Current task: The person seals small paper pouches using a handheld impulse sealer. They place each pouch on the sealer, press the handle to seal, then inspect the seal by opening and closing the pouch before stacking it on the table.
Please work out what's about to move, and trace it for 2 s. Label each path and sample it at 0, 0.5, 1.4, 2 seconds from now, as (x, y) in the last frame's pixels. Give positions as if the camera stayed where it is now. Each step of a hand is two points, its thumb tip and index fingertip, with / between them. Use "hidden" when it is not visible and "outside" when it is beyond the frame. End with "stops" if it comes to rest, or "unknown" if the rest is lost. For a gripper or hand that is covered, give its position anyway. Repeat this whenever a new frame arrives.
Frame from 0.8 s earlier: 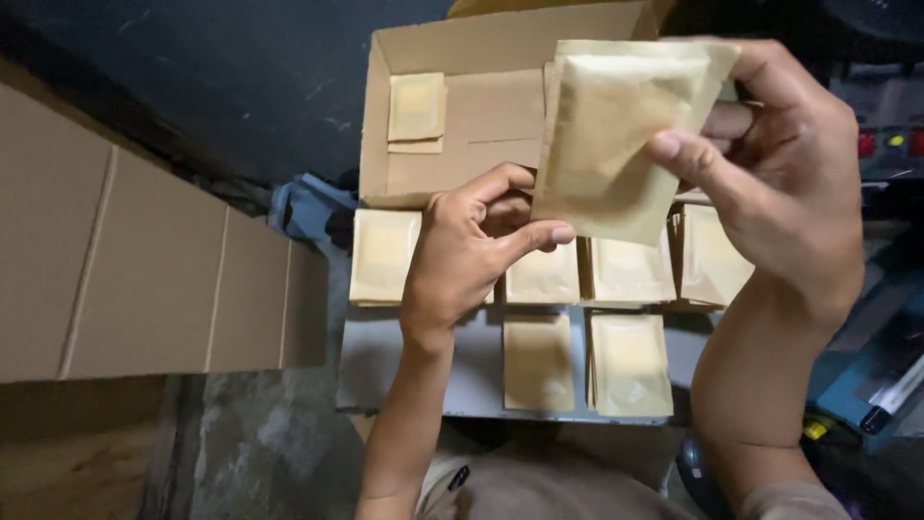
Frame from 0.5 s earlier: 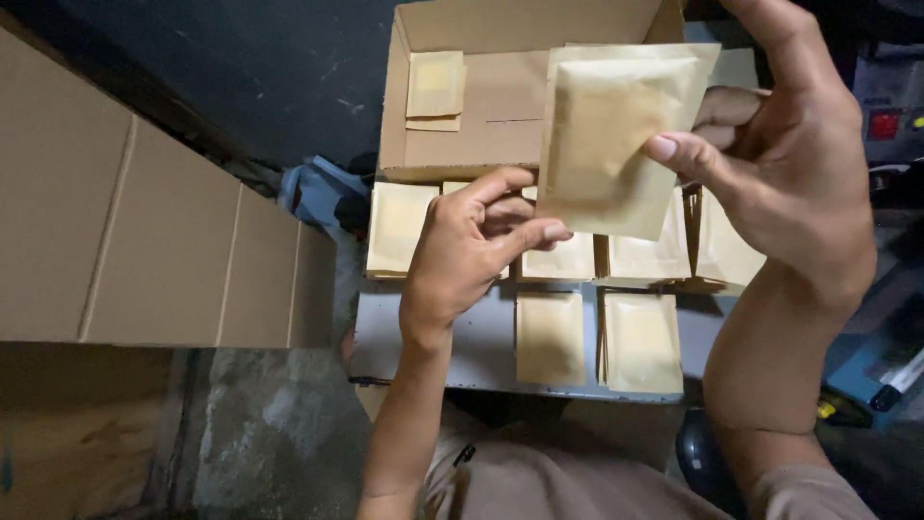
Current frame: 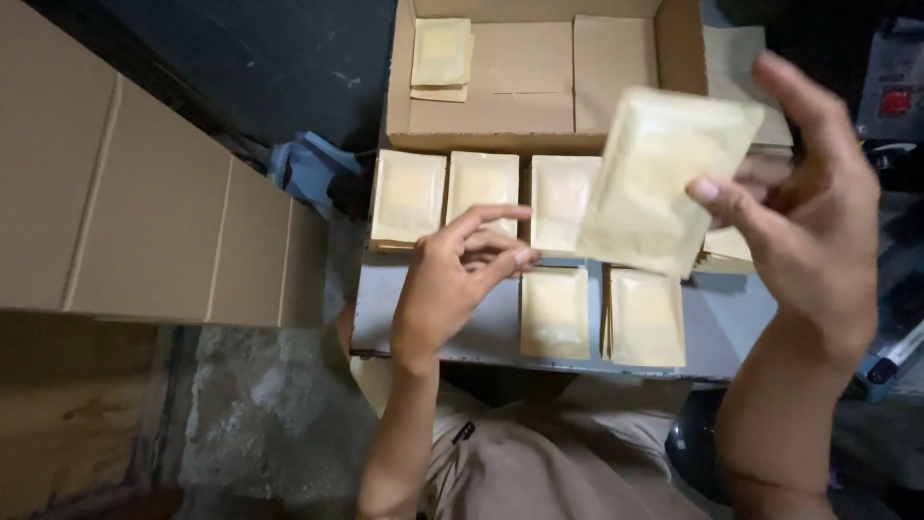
small tan paper pouch: (664, 181) (572, 320) (555, 310) (557, 305)
left hand: (534, 257)/(530, 216) (504, 307)/(504, 288) (524, 315)/(516, 288) (533, 308)/(524, 281)
right hand: (693, 184)/(771, 66) (585, 319)/(579, 282) (577, 307)/(572, 286) (586, 333)/(589, 287)

